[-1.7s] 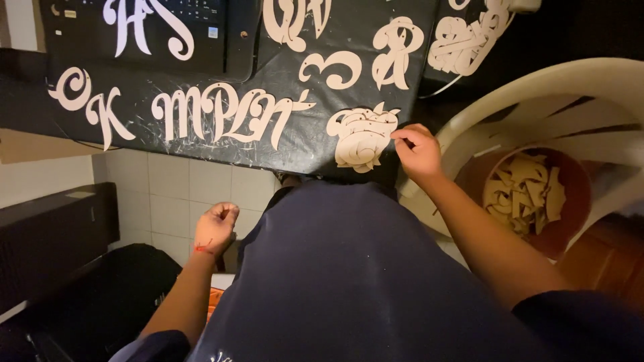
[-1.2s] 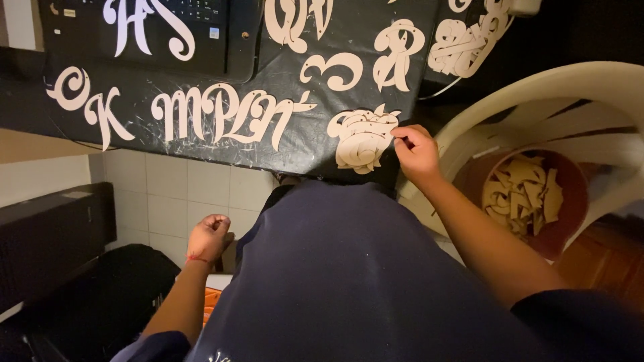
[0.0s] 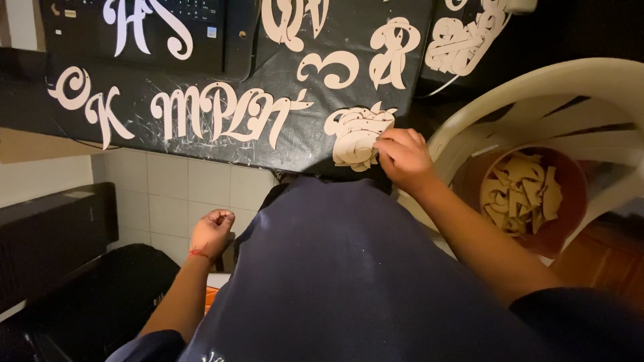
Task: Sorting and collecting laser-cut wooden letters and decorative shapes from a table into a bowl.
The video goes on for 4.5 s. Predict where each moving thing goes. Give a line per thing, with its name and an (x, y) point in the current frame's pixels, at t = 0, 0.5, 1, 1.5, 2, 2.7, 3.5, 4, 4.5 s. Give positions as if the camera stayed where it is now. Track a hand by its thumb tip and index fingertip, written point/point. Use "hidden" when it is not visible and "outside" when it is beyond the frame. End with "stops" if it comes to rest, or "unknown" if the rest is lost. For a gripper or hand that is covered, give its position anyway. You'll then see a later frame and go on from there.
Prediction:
small bunch of wooden script letters with R: (393, 52) (393, 52) (393, 52) (393, 52) (393, 52) (392, 48) (399, 48) (396, 79) (358, 144)
left hand: (232, 218)/(234, 219) (233, 221)/(235, 221) (226, 232)/(228, 232) (218, 230)/(229, 234) (226, 228)/(232, 230) (232, 232)/(233, 233) (388, 75)/(380, 54) (381, 99)/(374, 85) (341, 164)/(336, 155)
right hand: (380, 145)/(375, 144) (379, 145)/(376, 144) (385, 144)/(380, 147) (371, 149)/(365, 144) (390, 122)/(393, 113) (396, 69)/(414, 52) (407, 66)/(408, 62) (399, 96)/(405, 91) (363, 162)/(367, 155)

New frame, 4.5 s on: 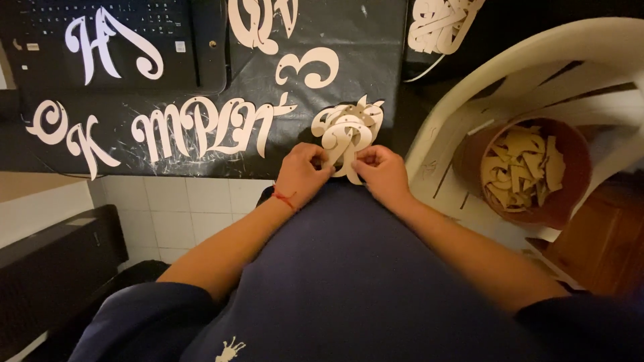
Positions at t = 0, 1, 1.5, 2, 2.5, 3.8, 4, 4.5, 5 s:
left hand: (331, 168)/(325, 159) (337, 154)/(332, 148) (337, 154)/(329, 155) (331, 164)/(320, 161) (334, 163)/(324, 163) (201, 242)/(212, 244) (200, 262)/(207, 261) (185, 265)/(193, 274) (150, 230)/(152, 248)
right hand: (353, 163)/(357, 155) (361, 151)/(365, 145) (364, 152)/(370, 146) (357, 169)/(362, 153) (360, 164)/(364, 147) (428, 161)/(428, 158) (458, 177)/(456, 174) (437, 163)/(439, 157) (424, 216)/(427, 213)

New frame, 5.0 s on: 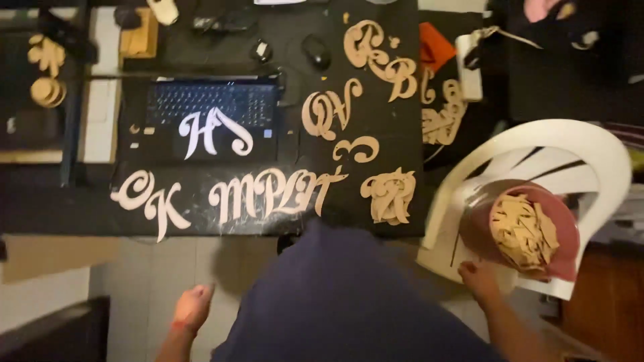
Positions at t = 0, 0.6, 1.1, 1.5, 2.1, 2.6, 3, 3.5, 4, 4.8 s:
wooden script letter A: (342, 105) (342, 105) (342, 105) (348, 103) (365, 98) (366, 105) (365, 104) (370, 93) (372, 100) (372, 100)
left hand: (211, 284)/(208, 305) (180, 274)/(183, 288) (249, 333)/(253, 336) (245, 353)/(247, 358) (247, 333)/(249, 337) (252, 340)/(252, 344) (251, 342)/(252, 343) stops
right hand: (459, 265)/(459, 264) (439, 173)/(436, 174) (369, 117)/(359, 104) (375, 96)/(354, 96) (370, 109)/(361, 107) (388, 96)/(388, 108) (378, 121)/(386, 113) (385, 112)/(387, 118) (357, 120)/(357, 123) (386, 118)/(388, 119)

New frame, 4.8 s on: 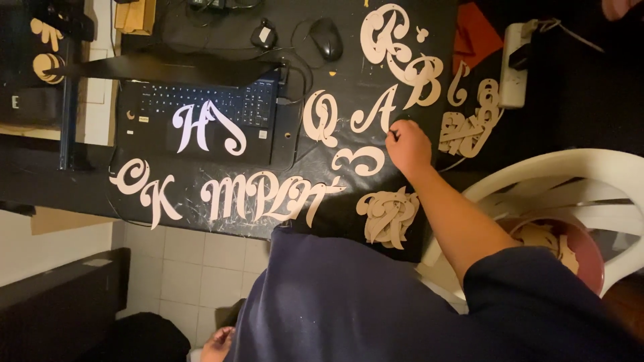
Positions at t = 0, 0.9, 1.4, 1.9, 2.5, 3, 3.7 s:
wooden script letter A: (379, 110) (379, 110) (379, 110) (381, 112) (381, 93) (373, 108) (377, 113)
wooden script letter B: (423, 81) (427, 106) (428, 117) (428, 116) (428, 116) (428, 116) (421, 113)
left hand: (233, 329)/(236, 328) (231, 337)/(238, 332) (232, 329)/(237, 321) (234, 319)/(235, 319) (226, 318)/(230, 318) (217, 321)/(220, 320) (222, 307)/(223, 308)
right hand: (393, 133)/(395, 134) (420, 120)/(443, 93) (420, 128)/(454, 119) (380, 132)/(395, 131) (383, 119)/(383, 122) (371, 123)/(382, 123) (415, 123)/(440, 126)

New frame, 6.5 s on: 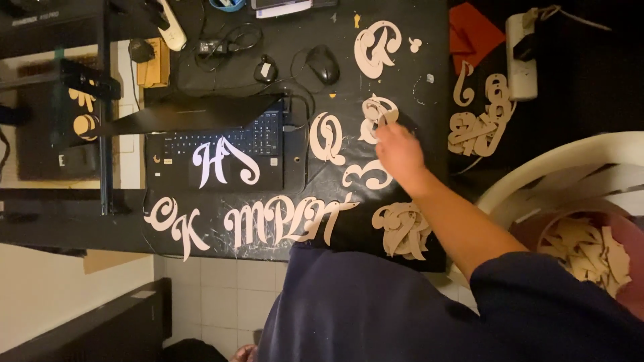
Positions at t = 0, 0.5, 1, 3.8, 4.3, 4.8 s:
wooden script letter D: (377, 48) (377, 48) (377, 48) (403, 89) (380, 120) (380, 123)
right hand: (382, 145)/(381, 139) (367, 150)/(376, 139) (395, 107)/(398, 110) (419, 112)/(424, 105) (388, 140)/(384, 133) (395, 151)/(398, 150)

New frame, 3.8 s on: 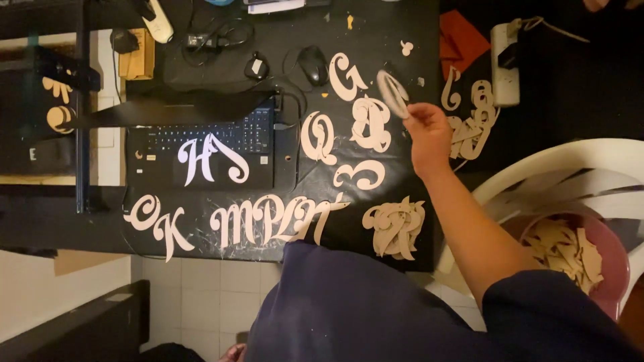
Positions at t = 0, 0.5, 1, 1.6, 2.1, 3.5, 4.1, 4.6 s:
wooden script letter D: (393, 94) (371, 124) (370, 127) (367, 124) (367, 124) hidden hidden hidden
wooden script letter E shaped like a 3: (359, 175) (359, 175) (359, 175) (359, 175) (355, 180) (369, 126) stops
right hand: (409, 116)/(414, 110) (377, 144)/(374, 137) (384, 155)/(388, 153) (388, 150)/(391, 153) (367, 194)/(368, 166) (361, 145)/(393, 130) (389, 162)/(400, 136) (390, 161)/(398, 138)

